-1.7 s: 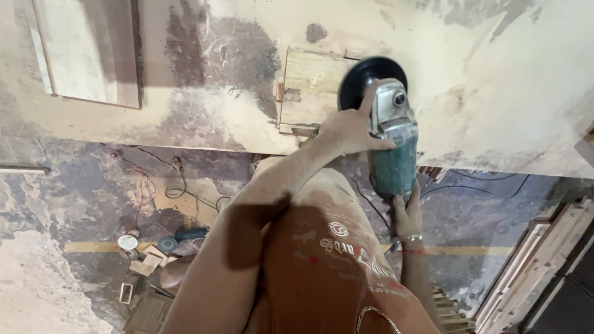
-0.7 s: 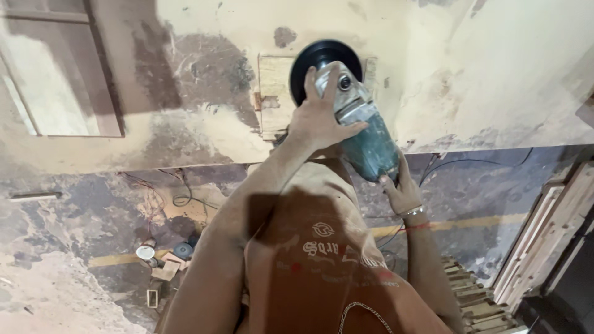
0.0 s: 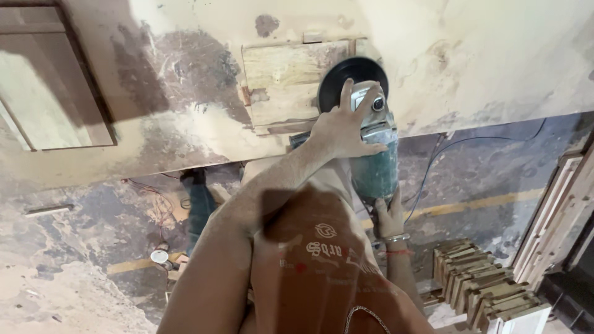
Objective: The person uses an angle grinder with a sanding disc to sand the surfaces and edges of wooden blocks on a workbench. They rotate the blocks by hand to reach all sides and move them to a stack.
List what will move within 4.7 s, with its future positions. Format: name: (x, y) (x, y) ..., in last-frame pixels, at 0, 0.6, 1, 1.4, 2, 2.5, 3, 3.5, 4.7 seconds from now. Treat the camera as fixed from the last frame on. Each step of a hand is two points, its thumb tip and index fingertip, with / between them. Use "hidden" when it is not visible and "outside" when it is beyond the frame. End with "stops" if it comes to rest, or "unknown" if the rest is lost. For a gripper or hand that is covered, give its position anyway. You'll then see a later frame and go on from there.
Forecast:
teal angle grinder with sanding disc: (369, 130) (299, 123) (317, 106) (351, 108) (350, 130) (301, 127) (346, 128) (311, 136) (347, 114)
left hand: (382, 151)/(375, 84) (305, 142)/(286, 83) (322, 121)/(282, 56) (359, 125)/(337, 57) (360, 147)/(356, 81) (305, 143)/(282, 79) (357, 142)/(347, 75) (319, 152)/(310, 86) (354, 131)/(317, 74)
right hand: (378, 199)/(394, 182) (336, 184)/(356, 152) (351, 170)/(372, 137) (371, 177)/(390, 152) (355, 198)/(375, 181) (327, 192)/(347, 164) (350, 197)/(371, 177) (321, 205)/(345, 181) (386, 175)/(401, 144)

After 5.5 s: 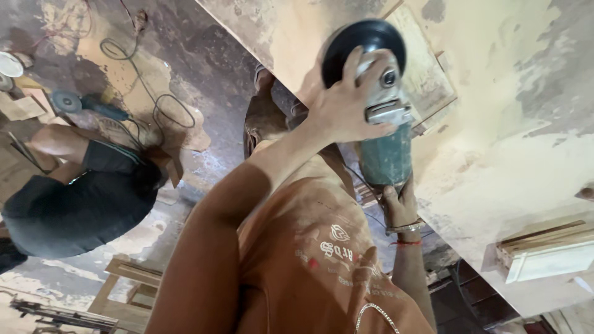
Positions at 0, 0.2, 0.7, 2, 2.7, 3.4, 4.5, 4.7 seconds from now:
teal angle grinder with sanding disc: (382, 107) (376, 128) (412, 111) (420, 146) (404, 109) (378, 154) (351, 153) (369, 153)
left hand: (390, 131)/(387, 56) (384, 149)/(373, 80) (422, 137)/(427, 61) (434, 173)/(471, 108) (412, 126)/(423, 48) (388, 172)/(420, 112) (359, 170)/(388, 113) (375, 171)/(413, 117)
right hand: (388, 187)/(405, 164) (388, 198)/(406, 174) (407, 190)/(416, 175) (384, 214)/(383, 205) (385, 185)/(410, 168) (340, 216)/(352, 205) (316, 212)/(320, 208) (325, 209)/(321, 205)

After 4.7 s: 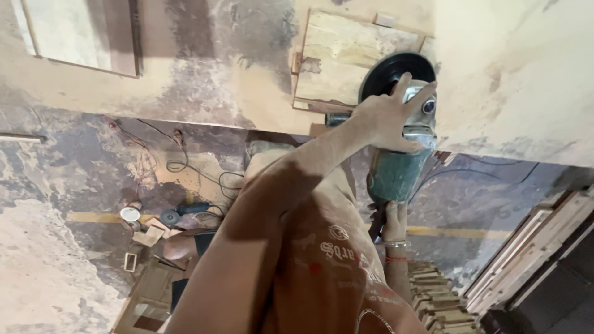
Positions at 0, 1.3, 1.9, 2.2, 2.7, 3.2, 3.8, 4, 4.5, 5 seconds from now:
teal angle grinder with sanding disc: (407, 132) (379, 144) (335, 96) (393, 107) (347, 118) (379, 95) (364, 109) (377, 111) (425, 104) (461, 97)
left hand: (416, 151)/(429, 80) (381, 165)/(399, 102) (335, 109)/(320, 32) (401, 124)/(406, 54) (353, 140)/(361, 64) (382, 106)/(377, 31) (334, 124)/(322, 77) (344, 138)/(337, 88) (531, 129)/(507, 110) (475, 191)/(481, 172)
right hand: (392, 201)/(389, 197) (354, 211)/(360, 202) (344, 172)/(367, 150) (385, 184)/(390, 172) (340, 192)/(350, 182) (375, 168)/(393, 149) (362, 173)/(394, 150) (373, 167)/(389, 154) (409, 142)/(388, 144) (420, 131)/(401, 123)

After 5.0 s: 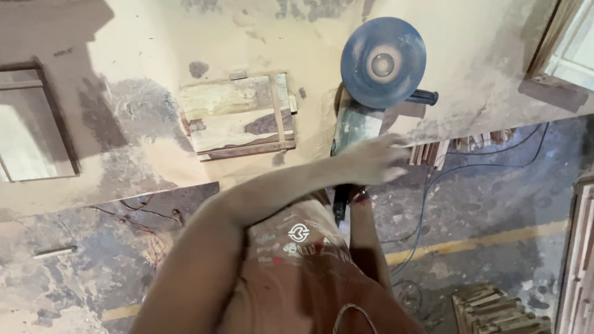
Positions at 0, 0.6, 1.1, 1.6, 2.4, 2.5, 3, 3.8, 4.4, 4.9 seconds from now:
teal angle grinder with sanding disc: (368, 107) (386, 100) (385, 58) stops
pale wooden panel with cross strip: (239, 116) (239, 116) (258, 106) (242, 113) (261, 125) (307, 120) (573, 125) outside stops
left hand: (402, 173)/(404, 156) (220, 121)/(193, 106) (241, 105)/(214, 76) (241, 124)/(223, 81) (245, 114)/(238, 78) (238, 74)/(203, 23) (258, 84)/(255, 57) (253, 75)/(235, 47) outside outside
right hand: (361, 147)/(345, 148) (350, 152)/(356, 146) (302, 134)/(319, 122) (291, 135)/(298, 123) (305, 163)/(317, 164) (339, 173)/(352, 162) (507, 166)/(508, 164) outside (464, 67)/(482, 67) (430, 113)/(451, 114)

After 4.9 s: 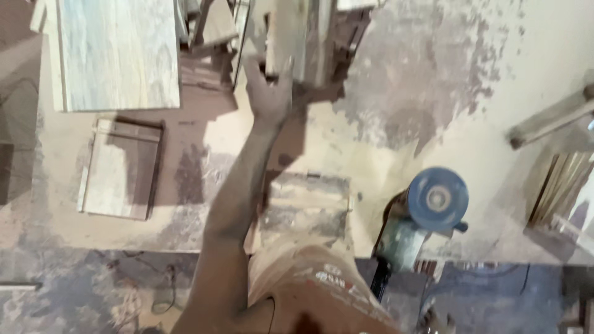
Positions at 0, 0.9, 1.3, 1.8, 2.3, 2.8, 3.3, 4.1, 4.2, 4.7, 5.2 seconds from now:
wooden panel with dark streaks: (301, 37) (266, 228) (277, 233) (293, 243) (313, 232) (266, 241) (268, 239) (216, 254) (210, 253) (198, 256) (245, 255)
left hand: (290, 65)/(270, 58) (232, 207)/(227, 192) (255, 219)/(240, 201) (315, 213)/(295, 192) (287, 238)/(262, 195) (228, 236)/(228, 230) (242, 242)/(218, 232) (170, 247)/(174, 239) (160, 250)/(157, 245) (146, 260)/(142, 254) (200, 248)/(194, 240)
right hand: (438, 291)/(455, 296) (394, 301)/(405, 295) (395, 309)/(404, 300) (344, 280)/(345, 260) (338, 236)/(339, 223) (336, 229)/(339, 217) (365, 280)/(369, 271) (297, 261)/(303, 254) (293, 252)/(301, 249) (305, 246)/(309, 234) (327, 262)/(329, 253)

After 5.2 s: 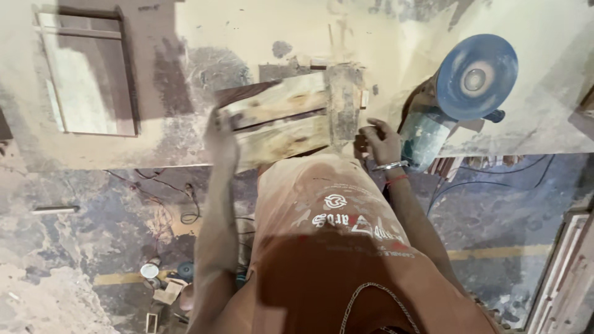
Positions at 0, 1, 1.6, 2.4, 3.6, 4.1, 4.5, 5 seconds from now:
teal angle grinder with sanding disc: (444, 111) (444, 111) (444, 111) (444, 111) (430, 134) (426, 126) (429, 127) (392, 124)
wooden panel with dark streaks: (277, 121) (211, 126) (234, 127) (303, 121) (310, 123) (304, 118) stops
left hand: (225, 111)/(216, 105) (165, 135)/(161, 130) (186, 125)/(178, 121) (258, 99)/(255, 91) (294, 158)/(261, 113) (298, 152)/(261, 117) (301, 153)/(271, 121) (432, 139)/(440, 92)
right hand: (368, 128)/(369, 120) (294, 116)/(294, 112) (323, 107)/(326, 100) (404, 147)/(406, 139) (396, 174)/(433, 164) (396, 173)/(421, 161) (381, 179)/(380, 173) (397, 186)/(416, 173)

